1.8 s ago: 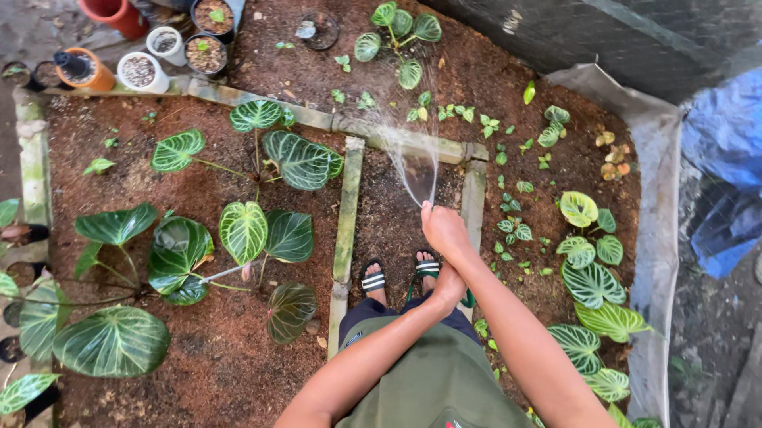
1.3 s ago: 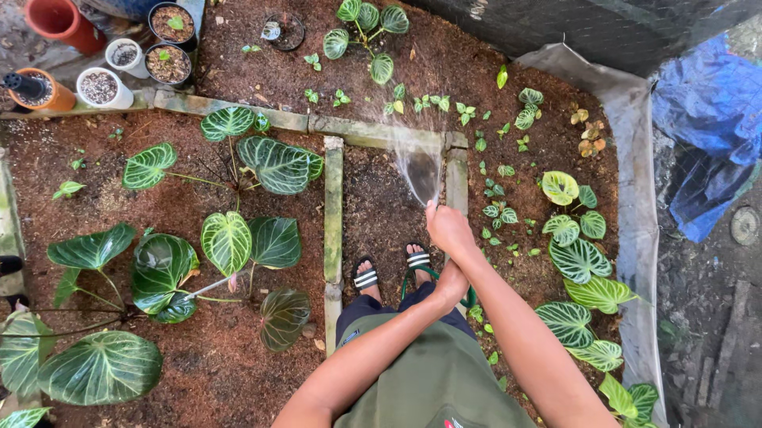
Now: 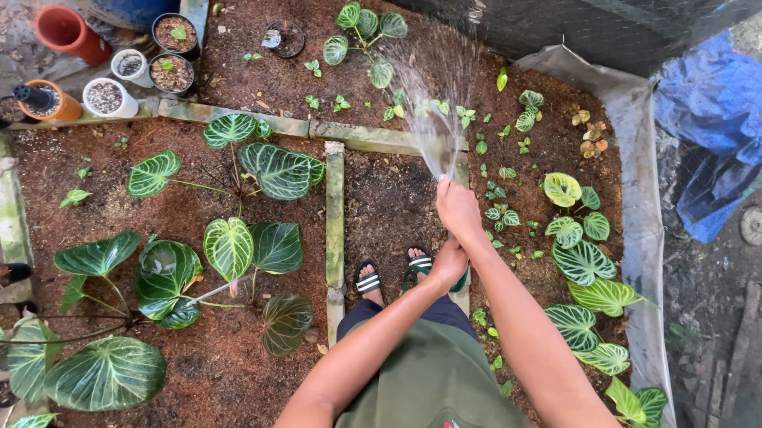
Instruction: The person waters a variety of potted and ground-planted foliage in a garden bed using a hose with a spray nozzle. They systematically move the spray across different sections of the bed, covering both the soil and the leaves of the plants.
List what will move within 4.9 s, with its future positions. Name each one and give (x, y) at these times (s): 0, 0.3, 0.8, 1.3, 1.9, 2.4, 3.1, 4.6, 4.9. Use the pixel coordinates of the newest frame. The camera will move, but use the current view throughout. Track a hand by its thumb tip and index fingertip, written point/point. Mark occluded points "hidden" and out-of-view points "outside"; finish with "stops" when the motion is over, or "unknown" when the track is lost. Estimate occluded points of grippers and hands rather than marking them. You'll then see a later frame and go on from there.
green garden hose: (460, 283) (463, 278) (473, 259) (508, 215) (538, 229) (560, 242) (589, 260) (521, 268) (501, 278)
left hand: (470, 246)/(477, 249) (479, 237)/(484, 242) (493, 209)/(494, 219) (517, 214)/(519, 219) (548, 230)/(545, 234) (570, 246)/(565, 246) (600, 265)/(589, 265) (529, 272)/(524, 266) (510, 280)/(504, 269)
right hand: (445, 177)/(444, 194) (462, 168)/(459, 187) (476, 143)/(471, 161) (513, 145)/(502, 165) (557, 163)/(541, 181) (593, 180)/(573, 197) (637, 206)/(612, 221) (540, 204)/(523, 223) (515, 212)/(502, 232)

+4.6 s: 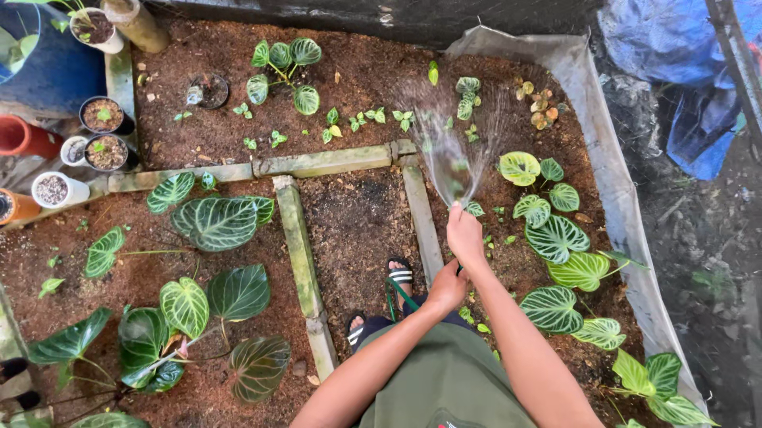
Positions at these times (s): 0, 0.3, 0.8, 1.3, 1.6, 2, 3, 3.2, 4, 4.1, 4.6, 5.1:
green garden hose: (458, 269) (441, 284) (423, 308) (419, 313) (414, 316) (414, 314) (413, 311) (414, 311) (417, 308) (418, 309) (436, 332) (450, 332)
left hand: (466, 271)/(464, 264) (448, 285)/(444, 273) (428, 308)/(425, 302) (423, 312)/(420, 308) (419, 314)/(416, 309) (420, 312)/(419, 306) (420, 309)/(420, 305) (421, 308)/(420, 305) (424, 309)/(422, 303) (426, 309)/(423, 305) (443, 335)/(439, 332) (457, 335)/(450, 327)
right hand: (457, 204)/(452, 224) (435, 218)/(432, 238) (411, 243)/(413, 261) (401, 251)/(403, 267) (395, 254)/(398, 271) (397, 251)/(399, 268) (398, 248)/(399, 264) (399, 247)/(399, 263) (404, 246)/(404, 261) (406, 246)/(407, 262) (438, 269)/(432, 288) (445, 270)/(440, 288)

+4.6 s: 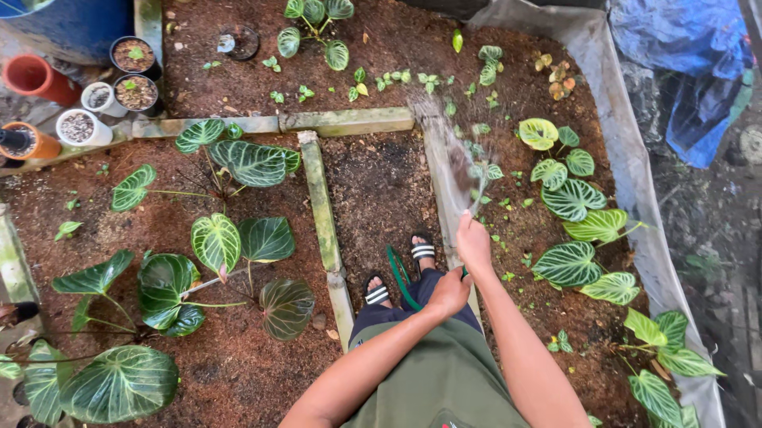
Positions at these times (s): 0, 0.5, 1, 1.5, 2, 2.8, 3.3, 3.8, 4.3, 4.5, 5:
green garden hose: (463, 275) (476, 274) (421, 272) (431, 259) (439, 260) (423, 287) (424, 314) (414, 341) (405, 336) stops
left hand: (470, 277)/(464, 277) (484, 277)/(475, 272) (467, 248)/(458, 241) (472, 233)/(474, 233) (474, 232)/(477, 230) (479, 242)/(479, 237) (472, 266)/(474, 261) (456, 295)/(459, 286) (471, 298)/(473, 290) (468, 296)/(469, 287) (458, 292)/(460, 287)
right hand: (468, 211)/(459, 233) (475, 212)/(467, 233) (425, 198)/(429, 215) (413, 201)/(421, 212) (414, 202)/(424, 214) (415, 237)/(431, 242) (404, 274)/(420, 273) (385, 301)/(402, 298) (398, 300)/(417, 301) (394, 300)/(413, 301) (383, 304)/(403, 304)

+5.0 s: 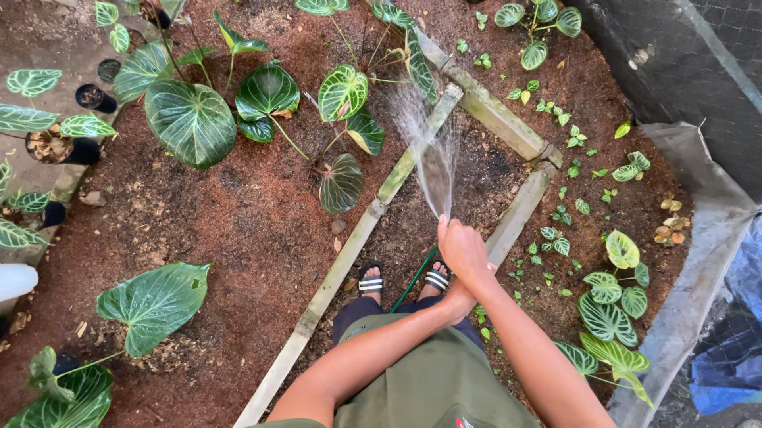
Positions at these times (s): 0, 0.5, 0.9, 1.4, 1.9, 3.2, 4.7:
green garden hose: (423, 266) (424, 264) (428, 262) (428, 263) (430, 257) (429, 238) (450, 166)
left hand: (492, 273)/(495, 272) (485, 264)/(491, 261) (487, 261)/(494, 257) (485, 252)/(492, 247) (487, 243)/(492, 237) (481, 217)/(484, 212) (447, 111)/(447, 116)
right hand: (442, 218)/(451, 236) (436, 209)/(445, 226) (440, 204)/(449, 222) (438, 195)/(446, 213) (436, 189)/(444, 205) (438, 153)/(441, 170) (396, 44)/(399, 71)

